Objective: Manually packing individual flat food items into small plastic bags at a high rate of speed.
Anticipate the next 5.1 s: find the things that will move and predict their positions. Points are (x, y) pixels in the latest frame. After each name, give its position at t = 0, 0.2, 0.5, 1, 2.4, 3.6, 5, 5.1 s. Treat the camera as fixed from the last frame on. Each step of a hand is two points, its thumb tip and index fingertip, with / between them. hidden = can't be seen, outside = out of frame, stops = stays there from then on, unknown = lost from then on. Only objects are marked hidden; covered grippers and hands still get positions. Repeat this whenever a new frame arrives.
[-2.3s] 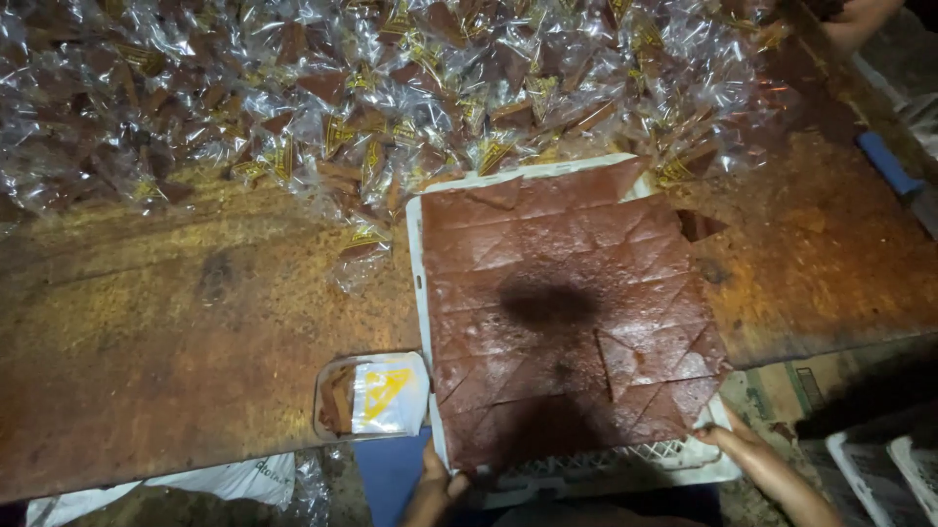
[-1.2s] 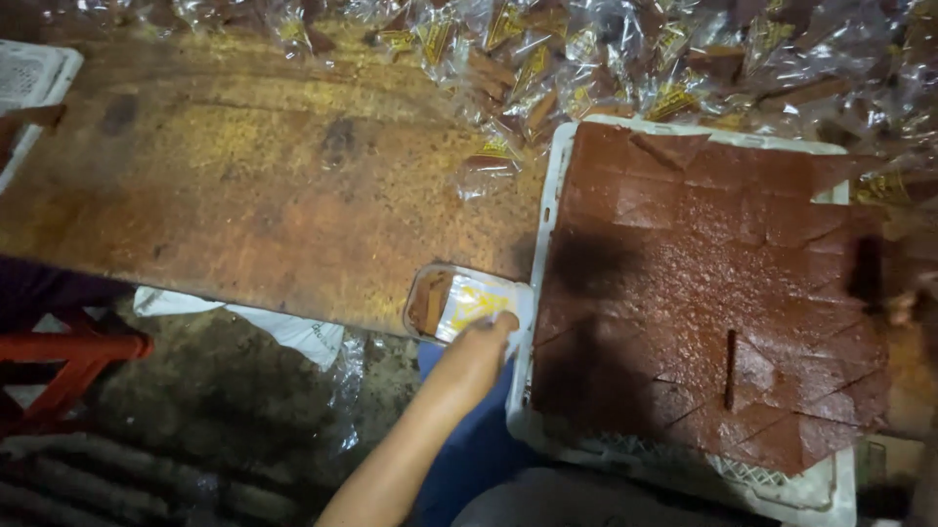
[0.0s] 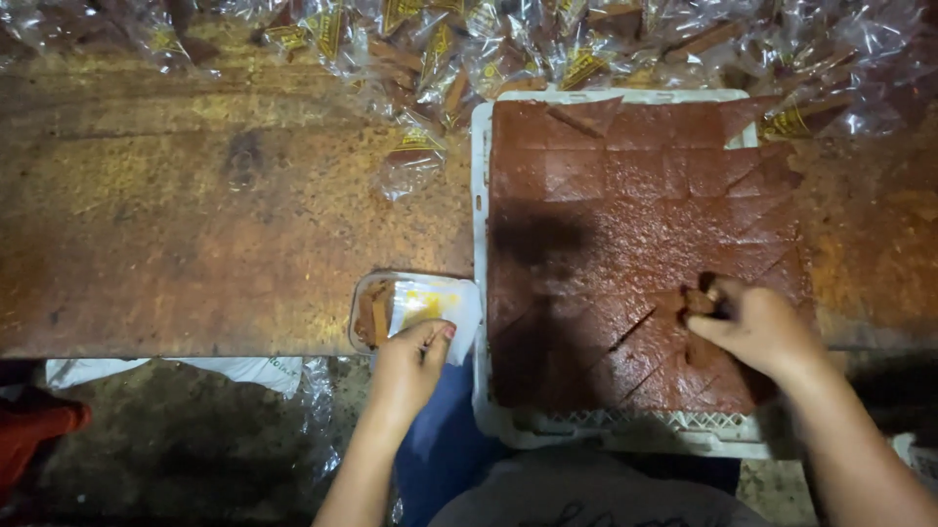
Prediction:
square golden-brown cake piece: (701, 313) (711, 313) (702, 328) (692, 335) (700, 336) (701, 322) stops
brown cake triangle: hidden hidden hidden hidden hidden (566, 301) (479, 317) (482, 319)
clear bag with yellow print: (434, 310) (436, 310) (460, 299) (460, 300) (434, 311) (451, 310) (467, 287) (471, 291)
left hand: (446, 334)/(451, 335) (457, 336)/(460, 332) (486, 332)/(495, 315) (490, 337)/(499, 324) (442, 325)/(442, 324) (468, 333)/(478, 311) (479, 328)/(484, 278) (477, 327)/(484, 281)
right hand: (689, 319)/(700, 312) (734, 305)/(730, 289) (692, 338)/(703, 295) (668, 387)/(664, 348) (697, 350)/(696, 285) (580, 324)/(574, 302) (509, 339)/(480, 330) (515, 335)/(491, 318)

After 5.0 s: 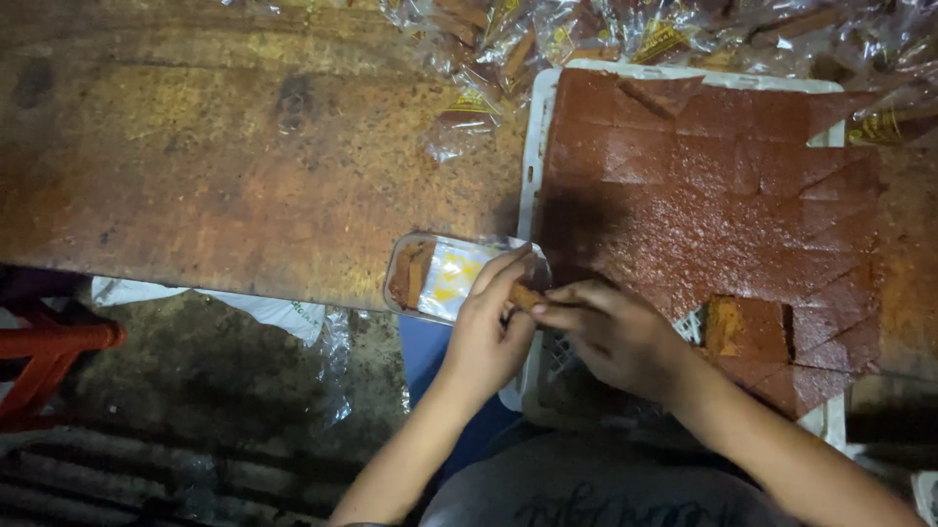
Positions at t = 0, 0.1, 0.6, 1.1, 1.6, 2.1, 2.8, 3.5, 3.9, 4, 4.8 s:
brown cake triangle: hidden hidden hidden hidden (561, 292) (614, 207) (587, 209) hidden hidden hidden hidden
clear bag with yellow print: hidden hidden (468, 285) (468, 288) (537, 258) (618, 191) (585, 187) hidden hidden hidden hidden
brown cake triangle: hidden hidden hidden hidden hidden hidden (480, 256) (431, 257) (442, 258) (446, 263) (437, 252)
clear bag with yellow print: hidden hidden hidden hidden hidden (474, 285) (575, 264) hidden hidden hidden hidden
left hand: (524, 309)/(537, 259) (522, 308)/(537, 262) (494, 322)/(496, 298) (478, 317)/(481, 312) (540, 295)/(560, 259) (503, 331)/(499, 325) (580, 334)/(605, 310) (450, 277)/(421, 271) (440, 279)/(439, 267) (447, 283)/(444, 281) (370, 386)/(366, 358)
right hand: (554, 324)/(528, 312) (561, 322)/(541, 301) (550, 312)/(540, 228) (637, 280)/(645, 251) (582, 311)/(572, 285) (620, 250)/(632, 174) (612, 314)/(601, 283) (643, 120)/(645, 75) (557, 282)/(548, 248) (551, 286)/(548, 253) (479, 245)/(442, 241)

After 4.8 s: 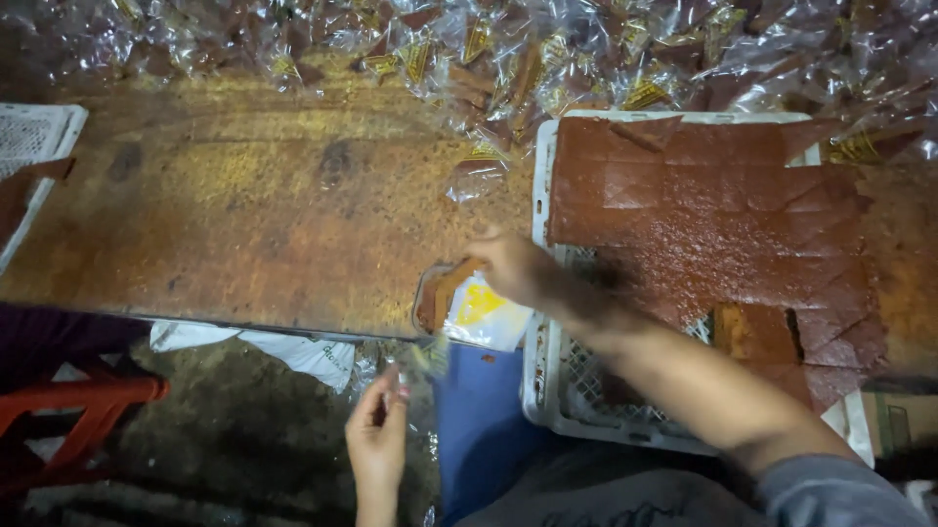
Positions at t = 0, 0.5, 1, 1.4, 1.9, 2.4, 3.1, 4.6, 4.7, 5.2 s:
brown cake triangle: (460, 274) (576, 331) hidden hidden hidden hidden hidden hidden hidden hidden
clear bag with yellow print: (410, 363) (549, 288) hidden hidden hidden hidden hidden hidden hidden hidden
clear bag with yellow print: hidden hidden hidden hidden (491, 307) (534, 291) hidden hidden hidden hidden
clear bag with yellow print: hidden hidden hidden hidden hidden hidden hidden (636, 228) (650, 245) (650, 245)
clear bag with yellow print: hidden hidden hidden hidden hidden hidden hidden (490, 297) (493, 303) (539, 302)
left hand: (403, 399)/(399, 373) (551, 357)/(579, 314) (517, 331)/(515, 331) (508, 315)/(500, 306) (495, 320)/(507, 309) (532, 336)/(547, 286) (509, 322)/(509, 323) (515, 337)/(519, 329) (518, 327)/(516, 329) (535, 341)/(557, 307)
right hand: (497, 266)/(464, 265) (593, 350)/(575, 321) (645, 289)/(646, 247) (625, 377)/(621, 333) (645, 323)/(648, 295) (584, 334)/(565, 308) (596, 329)/(606, 318) (629, 302)/(628, 294) (621, 323)/(625, 315) (650, 333)/(652, 298)

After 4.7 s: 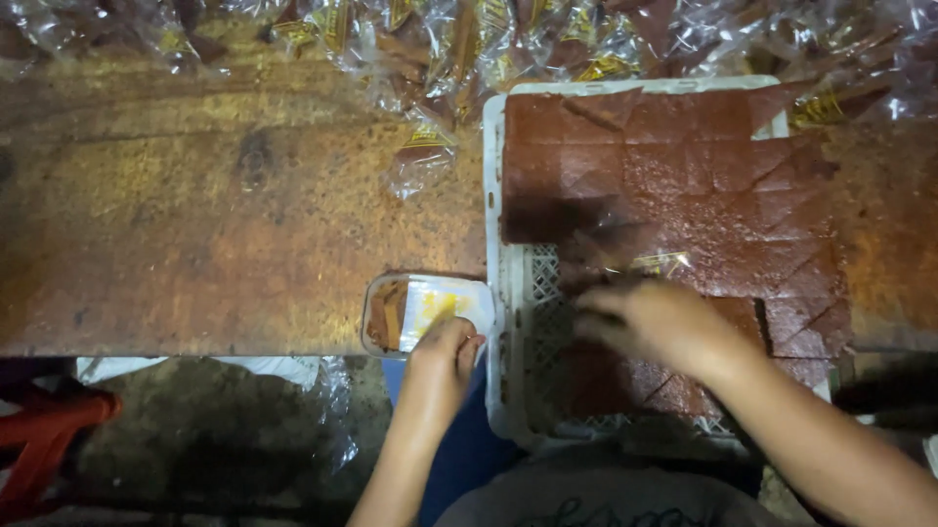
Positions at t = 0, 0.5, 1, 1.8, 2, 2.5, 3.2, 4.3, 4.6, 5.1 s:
brown cake triangle: hidden (614, 305) (620, 275) hidden hidden hidden hidden hidden hidden hidden
clear bag with yellow print: (446, 312) (496, 308) (609, 276) hidden hidden hidden hidden hidden hidden hidden
brown cake triangle: hidden hidden hidden (622, 235) (649, 216) (580, 307) hidden hidden hidden hidden
clear bag with yellow print: hidden hidden hidden (442, 309) (440, 309) (566, 296) hidden hidden hidden hidden
brown cake triangle: hidden hidden hidden hidden hidden (652, 252) (507, 309) hidden hidden hidden
brown cake triangle: hidden hidden hidden hidden hidden hidden hidden (499, 297) (532, 286) hidden
clear bag with yellow print: hidden hidden hidden hidden hidden hidden hidden (464, 306) (521, 288) hidden
left hand: (475, 335)/(474, 338) (495, 350)/(516, 312) (523, 352)/(531, 327) (465, 339)/(467, 336) (466, 340)/(471, 329) (549, 342)/(563, 317) (484, 330)/(495, 291) (460, 324)/(476, 294) (513, 347)/(521, 322) (459, 329)/(463, 316)
right hand: (585, 327)/(590, 313) (617, 337)/(617, 299) (641, 272)/(607, 244) (620, 276)/(628, 237) (675, 247)/(687, 235) (615, 309)/(611, 303) (518, 329)/(502, 306) (536, 292)/(511, 270) (547, 271)/(544, 251) (522, 286)/(514, 246)

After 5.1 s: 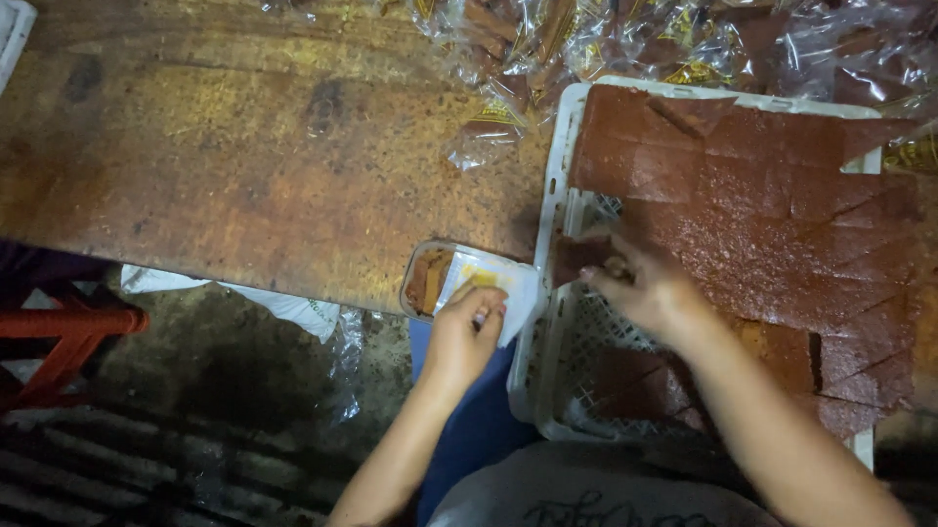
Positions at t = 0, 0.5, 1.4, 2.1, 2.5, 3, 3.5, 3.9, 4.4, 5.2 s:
brown cake triangle: (580, 259) (617, 254) hidden hidden hidden hidden hidden hidden hidden hidden
clear bag with yellow print: (487, 290) (605, 257) hidden hidden hidden hidden hidden hidden hidden hidden
brown cake triangle: hidden hidden (596, 294) (568, 310) (558, 306) (596, 312) hidden hidden hidden hidden
clear bag with yellow print: hidden hidden (486, 288) (530, 281) (529, 267) (578, 303) hidden hidden hidden hidden
brown cake triangle: hidden hidden hidden (653, 283) (653, 283) (653, 283) (648, 294) (559, 310) hidden hidden
clear bag with yellow print: hidden hidden hidden hidden hidden hidden (485, 289) (521, 268) hidden hidden
clear bag with yellow print: hidden hidden hidden hidden hidden hidden hidden hidden (485, 287) (599, 302)
left hand: (502, 311)/(508, 300) (552, 334)/(566, 313) (505, 314)/(517, 305) (533, 320)/(558, 282) (539, 321)/(564, 278) (585, 384)/(617, 343) (506, 308)/(507, 305) (535, 315)/(559, 275) (487, 339)/(495, 333) (617, 370)/(643, 347)
right hand: (579, 279)/(578, 239) (620, 263)/(600, 245) (625, 324)/(613, 293) (570, 335)/(566, 315) (580, 338)/(560, 322) (617, 324)/(595, 290) (631, 325)/(652, 288) (579, 328)/(561, 285) (727, 339)/(659, 297) (636, 342)/(637, 316)

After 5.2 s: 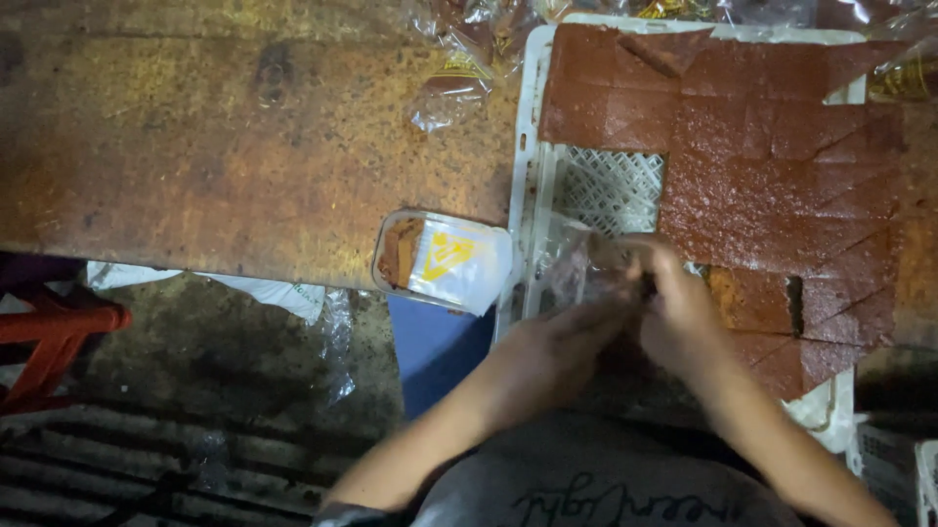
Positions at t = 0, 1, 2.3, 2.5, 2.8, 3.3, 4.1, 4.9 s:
brown cake triangle: hidden (646, 261) (598, 197) (598, 197) (601, 198) (583, 247) hidden hidden
brown cake triangle: hidden (618, 314) (569, 292) (592, 281) hidden hidden hidden hidden
clear bag with yellow print: hidden (495, 260) (527, 220) (578, 277) hidden hidden hidden hidden
brown cake triangle: hidden hidden hidden hidden hidden hidden (680, 232) (576, 281)
clear bag with yellow print: hidden hidden hidden hidden hidden hidden (458, 259) (520, 231)
left hand: (594, 333)/(620, 307) (493, 290)/(521, 257) (535, 297)/(563, 252) (556, 319)/(578, 294) (488, 290)/(486, 289) (486, 287)/(485, 283) (466, 320)/(482, 302) (556, 301)/(571, 243)
right hand: (616, 301)/(616, 275) (642, 282)/(645, 257) (576, 306)/(569, 276) (615, 271)/(595, 249) (604, 210)/(607, 163) (580, 263)/(580, 235) (672, 231)/(657, 207) (595, 302)/(568, 256)

